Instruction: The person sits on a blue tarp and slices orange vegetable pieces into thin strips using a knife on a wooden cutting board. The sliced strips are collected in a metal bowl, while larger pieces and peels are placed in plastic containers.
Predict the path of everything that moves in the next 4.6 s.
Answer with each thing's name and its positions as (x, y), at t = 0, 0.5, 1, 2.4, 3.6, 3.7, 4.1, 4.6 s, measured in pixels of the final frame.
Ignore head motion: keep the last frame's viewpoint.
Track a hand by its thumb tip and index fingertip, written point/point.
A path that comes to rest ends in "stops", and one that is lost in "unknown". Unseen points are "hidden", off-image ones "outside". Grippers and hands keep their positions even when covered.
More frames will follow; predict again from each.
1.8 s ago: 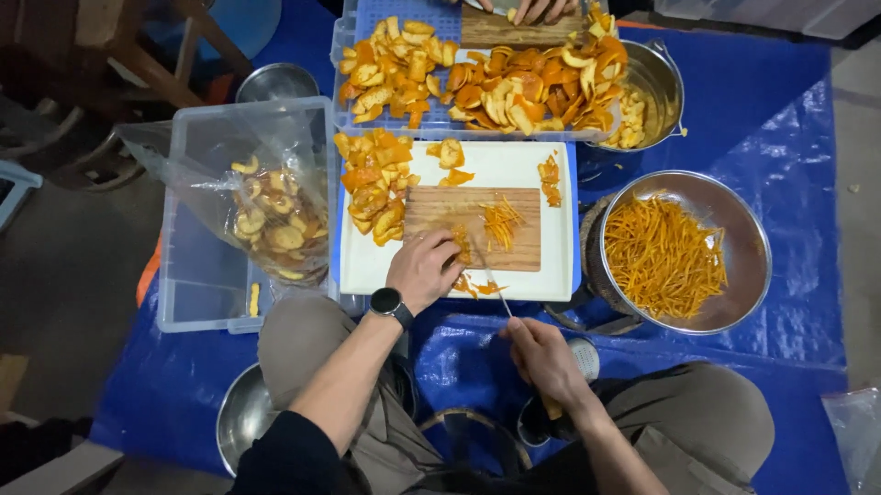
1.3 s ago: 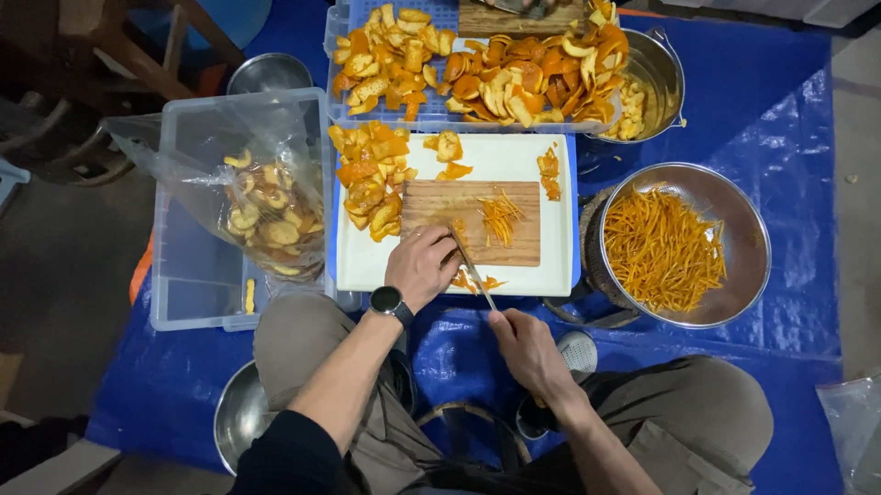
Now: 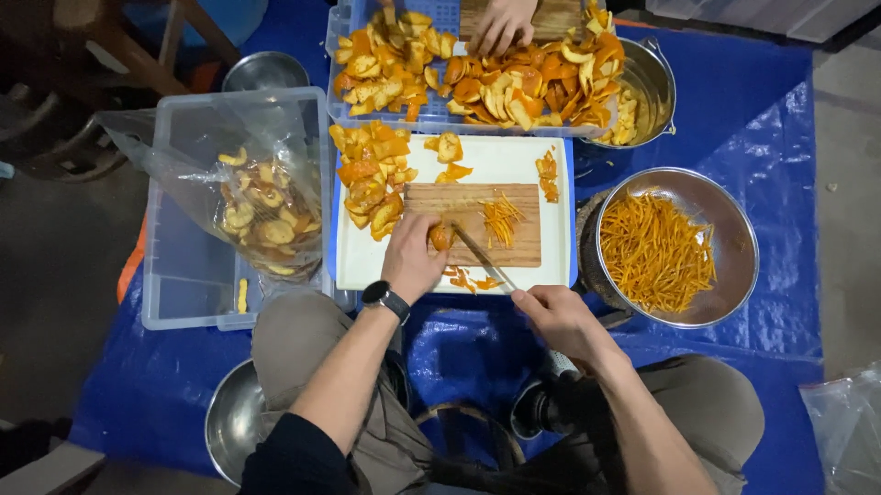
kitchen knife with wooden handle: (507, 282) (482, 315) (507, 279) (542, 305) (491, 299) (490, 299) (495, 300) (476, 289)
piece of orange peel: (440, 237) (439, 232) (417, 228) (438, 230) (436, 236) (435, 235) stops
left hand: (444, 255)/(438, 222) (445, 256)/(436, 221) (431, 244)/(419, 222) (457, 237)/(434, 210) (437, 245)/(436, 240) stops
right hand: (515, 292)/(530, 328) (492, 328)/(478, 358) (516, 292)/(520, 312) (554, 329)/(553, 355) (502, 303)/(498, 339) (502, 304)/(495, 340) (503, 307)/(494, 340) (480, 296)/(495, 327)

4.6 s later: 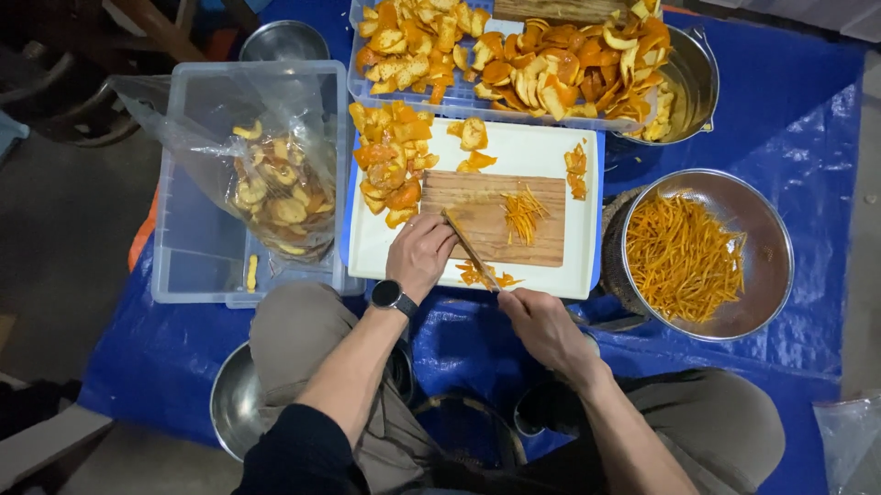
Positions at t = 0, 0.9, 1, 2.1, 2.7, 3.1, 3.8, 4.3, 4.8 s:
right hand: (500, 295)/(513, 328) (494, 307)/(495, 344) (494, 305)/(488, 338) (490, 300)/(496, 339) (492, 290)/(498, 334) (515, 295)/(500, 321) (496, 301)/(494, 338) (501, 303)/(502, 341) (511, 301)/(504, 342)

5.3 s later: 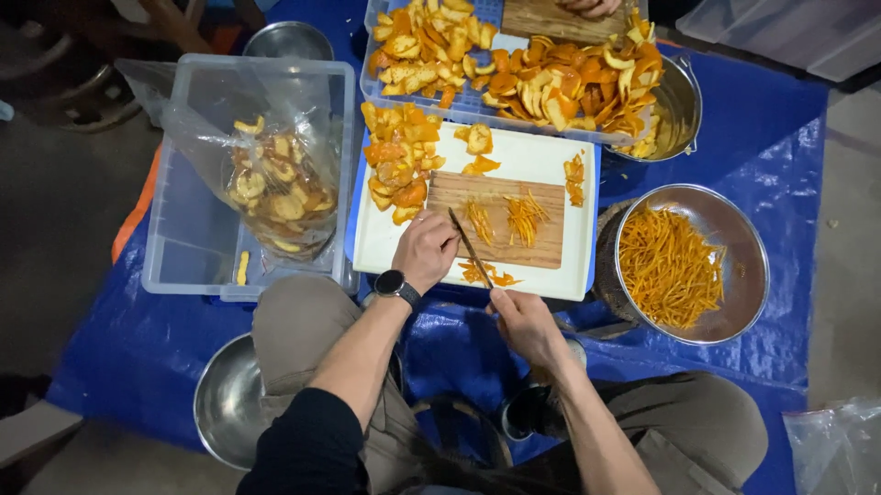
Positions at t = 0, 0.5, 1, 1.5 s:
kitchen knife with wooden handle: (490, 285) (516, 279) (538, 280) (543, 286)
piece of orange peel: (456, 237) (464, 235) (495, 228) (495, 224)
small bunch of thin orange peel strips: (479, 221) (516, 219) stops
left hand: (457, 236)/(453, 242) (461, 233)/(462, 235) (483, 227)/(503, 224) (482, 220)/(500, 222)
right hand: (493, 295)/(495, 330) (529, 286)/(508, 310) (534, 289)/(546, 324) (541, 309)/(556, 320)

